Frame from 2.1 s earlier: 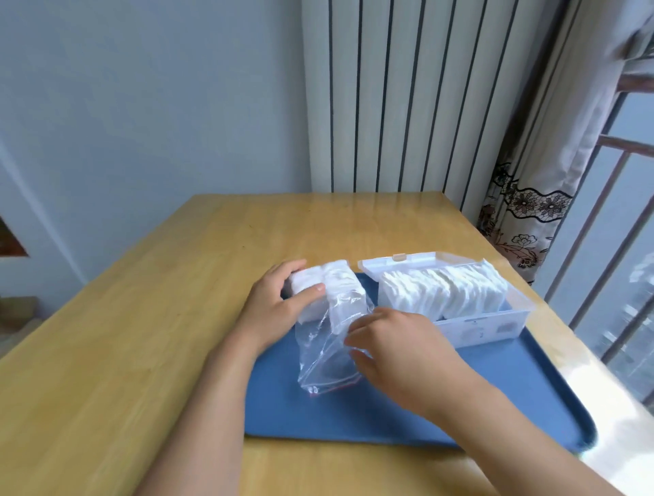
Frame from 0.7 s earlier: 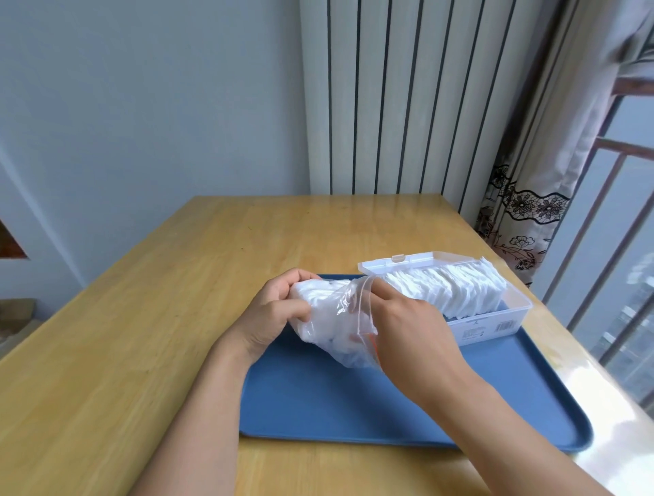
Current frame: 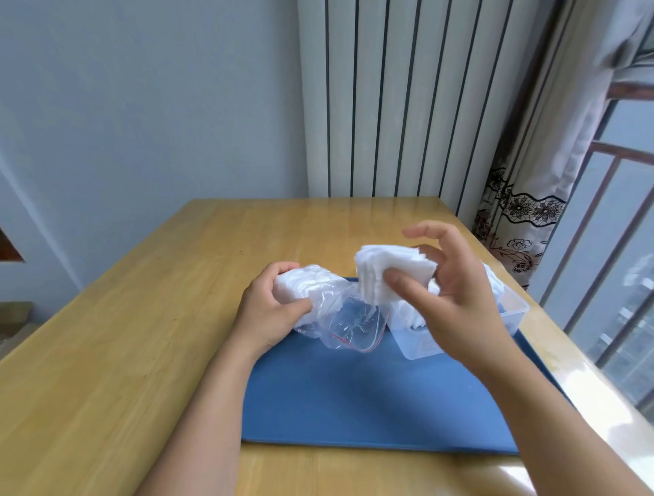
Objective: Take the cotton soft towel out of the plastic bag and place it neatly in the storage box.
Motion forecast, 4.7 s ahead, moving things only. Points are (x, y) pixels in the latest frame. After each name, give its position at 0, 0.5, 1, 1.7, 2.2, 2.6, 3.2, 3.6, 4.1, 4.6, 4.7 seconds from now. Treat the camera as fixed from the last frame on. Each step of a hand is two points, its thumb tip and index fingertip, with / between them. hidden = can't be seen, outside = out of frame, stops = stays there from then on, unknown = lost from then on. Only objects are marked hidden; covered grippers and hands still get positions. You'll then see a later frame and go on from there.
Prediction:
clear plastic zip bag of cotton towels: (327, 305) (316, 309) (316, 309) (316, 309) (316, 309) (316, 309) (316, 309) (316, 309) (316, 309) (324, 319) (324, 320)
stack of white cotton towels: (391, 272) (378, 294) (417, 298) (395, 292) (480, 270) (485, 303) (484, 303) hidden hidden hidden hidden
left hand: (307, 306)/(303, 268) (377, 265)/(366, 230) (416, 296)/(422, 271) (386, 295)/(387, 270) (437, 334)/(433, 286) (423, 331)/(422, 336) (420, 332)/(417, 339) (417, 333)/(415, 342) (295, 247)/(286, 224) (297, 281)/(303, 292) (298, 285)/(306, 292)
right hand: (388, 274)/(402, 244) (368, 282)/(352, 262) (462, 236)/(406, 278) (419, 242)/(387, 255) (484, 267)/(490, 282) (492, 305)/(520, 312) (466, 306)/(489, 272) (484, 309)/(488, 311) (394, 310)/(377, 317) (349, 345)/(318, 290) (348, 345)/(312, 289)

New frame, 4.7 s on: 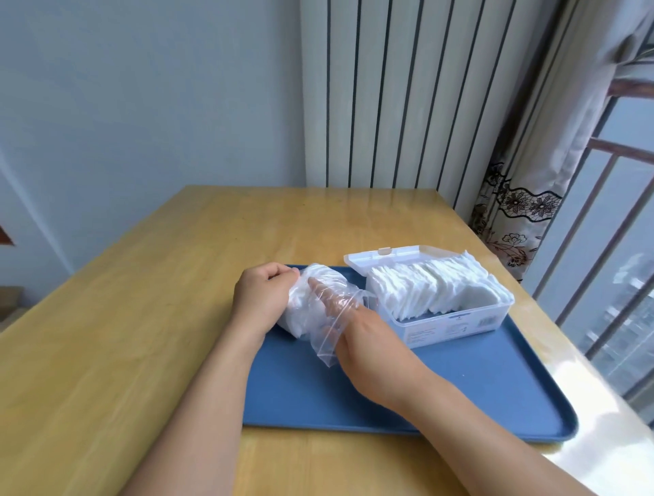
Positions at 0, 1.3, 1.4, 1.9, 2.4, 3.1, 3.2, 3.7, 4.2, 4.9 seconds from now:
clear plastic zip bag of cotton towels: (320, 307) (322, 311) (322, 310) (300, 290) stops
stack of white cotton towels: hidden (325, 306) (325, 306) (407, 252) (381, 279) (402, 266) (400, 263) (397, 260) (400, 264) (385, 270)
left hand: (295, 273)/(302, 280) (294, 264)/(294, 278) (291, 263)/(291, 276) (273, 227)/(270, 230) (388, 252)/(356, 209) (368, 255)/(392, 254) (372, 259)/(390, 249) (380, 269)/(389, 241) (381, 273)/(393, 253) (380, 278)/(387, 249)
right hand: (344, 333)/(308, 276) (318, 340)/(311, 328) (318, 335)/(317, 325) (405, 263)/(396, 251) (386, 251)/(358, 245) (400, 239)/(397, 230) (402, 239)/(399, 229) (422, 233)/(417, 224) (410, 238)/(417, 227) (396, 239)/(415, 211)

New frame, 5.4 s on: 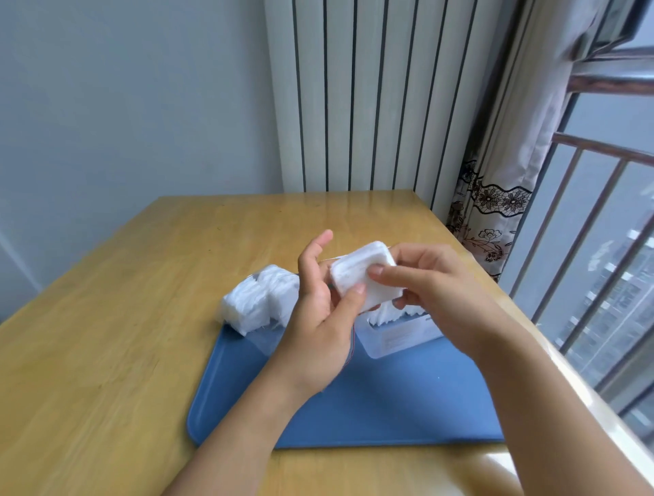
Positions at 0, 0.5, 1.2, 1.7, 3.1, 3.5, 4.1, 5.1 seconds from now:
clear plastic zip bag of cotton towels: (269, 308) (269, 308) (269, 308) (269, 308) (298, 339) (301, 334) (304, 332) (282, 331)
stack of white cotton towels: (366, 276) (435, 292) (442, 298) hidden hidden hidden hidden hidden
stack of white cotton towels: hidden hidden hidden hidden hidden (316, 325) (322, 326) (335, 265)
left hand: (361, 281)/(333, 229) (400, 345)/(402, 307) (392, 339)/(391, 333) (361, 282)/(359, 270) (291, 314)/(295, 306) (289, 301)/(292, 303) (287, 298)/(289, 289) (353, 259)/(335, 251)
right hand: (371, 271)/(371, 283) (431, 284)/(460, 299) (418, 308)/(454, 254) (420, 304)/(443, 260) (349, 311)/(342, 326) (336, 348)/(327, 310) (337, 353)/(335, 331) (335, 284)/(345, 248)

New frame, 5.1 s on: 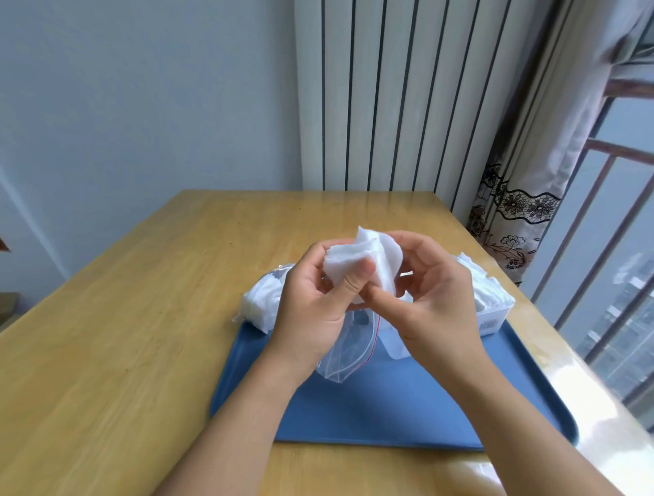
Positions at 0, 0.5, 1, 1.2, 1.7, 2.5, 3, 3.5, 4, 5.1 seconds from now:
stack of white cotton towels: (363, 264) (357, 270) (373, 266) (375, 276) (376, 275) (382, 282) (484, 236) (449, 296) (451, 309) hidden
left hand: (383, 258)/(362, 249) (352, 255)/(361, 251) (354, 264)/(361, 254) (354, 265)/(375, 257) (360, 251)/(381, 254) (390, 290)/(386, 283) (410, 312)/(401, 276) (414, 344)/(413, 314) (408, 343)/(403, 343) (420, 335)/(412, 307)
right hand: (362, 283)/(374, 247) (401, 242)/(389, 257) (424, 239)/(406, 246) (388, 266)/(385, 268) (381, 263)/(388, 269) (374, 280)/(374, 271) (494, 214)/(485, 246) (443, 285)/(494, 300) (442, 317)/(476, 297) (412, 278)/(407, 316)

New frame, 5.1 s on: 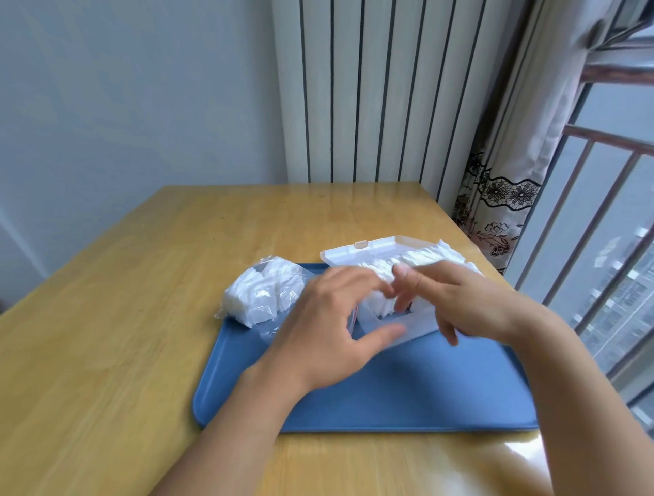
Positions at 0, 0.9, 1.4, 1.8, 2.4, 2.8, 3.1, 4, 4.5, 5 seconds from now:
clear plastic zip bag of cotton towels: (268, 297) (301, 319) (302, 322) (304, 322) (294, 299) (270, 303) stops
stack of white cotton towels: hidden hidden (306, 313) (307, 312) (350, 290) (344, 250) (340, 253) (324, 253) (417, 241) (415, 289)
left hand: (400, 321)/(393, 295) (287, 306)/(290, 306) (284, 310)/(302, 300) (285, 303)/(304, 292) (268, 286)/(275, 268) (337, 258)/(323, 213) (355, 248)/(341, 220) (343, 240)/(343, 250) (391, 297)/(371, 273) (396, 335)/(390, 319)
right hand: (391, 266)/(389, 304) (355, 346)/(306, 273) (325, 317)/(306, 303) (331, 325)/(318, 319) (359, 298)/(353, 264) (348, 265)/(347, 231) (346, 286)/(336, 225) (334, 269)/(332, 243) (412, 226)/(425, 260) (408, 288)/(462, 287)

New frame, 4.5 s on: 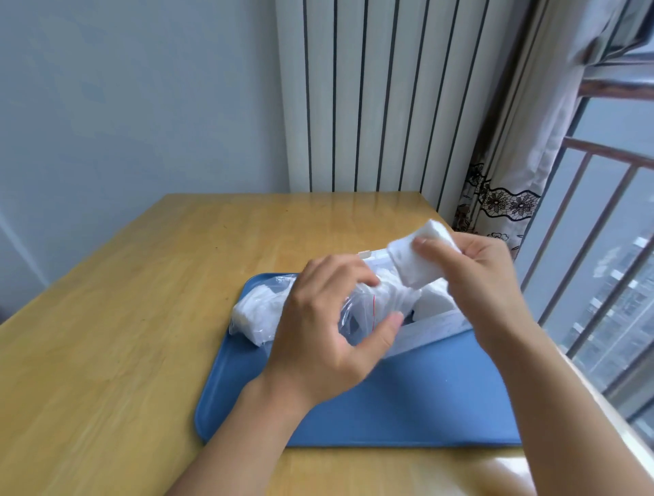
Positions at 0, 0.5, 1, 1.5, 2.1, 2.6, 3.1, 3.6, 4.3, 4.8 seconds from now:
clear plastic zip bag of cotton towels: (268, 312) (268, 312) (268, 312) (268, 312) (308, 325) (306, 330) (310, 332) (300, 309) (266, 312) (266, 312)
stack of white cotton towels: (421, 254) (418, 301) (419, 309) (421, 309) (423, 310) (423, 310) (423, 310) hidden hidden hidden
stack of white cotton towels: hidden hidden hidden hidden hidden hidden (329, 322) (360, 295) (356, 286) (361, 288)
left hand: (395, 310)/(375, 285) (400, 348)/(394, 331) (393, 339)/(393, 341) (393, 343)/(394, 340) (287, 323)/(287, 279) (303, 316)/(314, 293) (303, 326)/(321, 289) (289, 303)/(294, 270) (342, 262)/(356, 231) (332, 252)/(367, 248)
right hand: (416, 239)/(429, 272) (411, 299)/(465, 299) (404, 311)/(455, 312) (390, 306)/(411, 333) (360, 355)/(356, 372) (354, 340)/(295, 308) (343, 329)/(353, 346) (360, 307)/(367, 296) (339, 300)/(328, 260) (344, 276)/(344, 282)

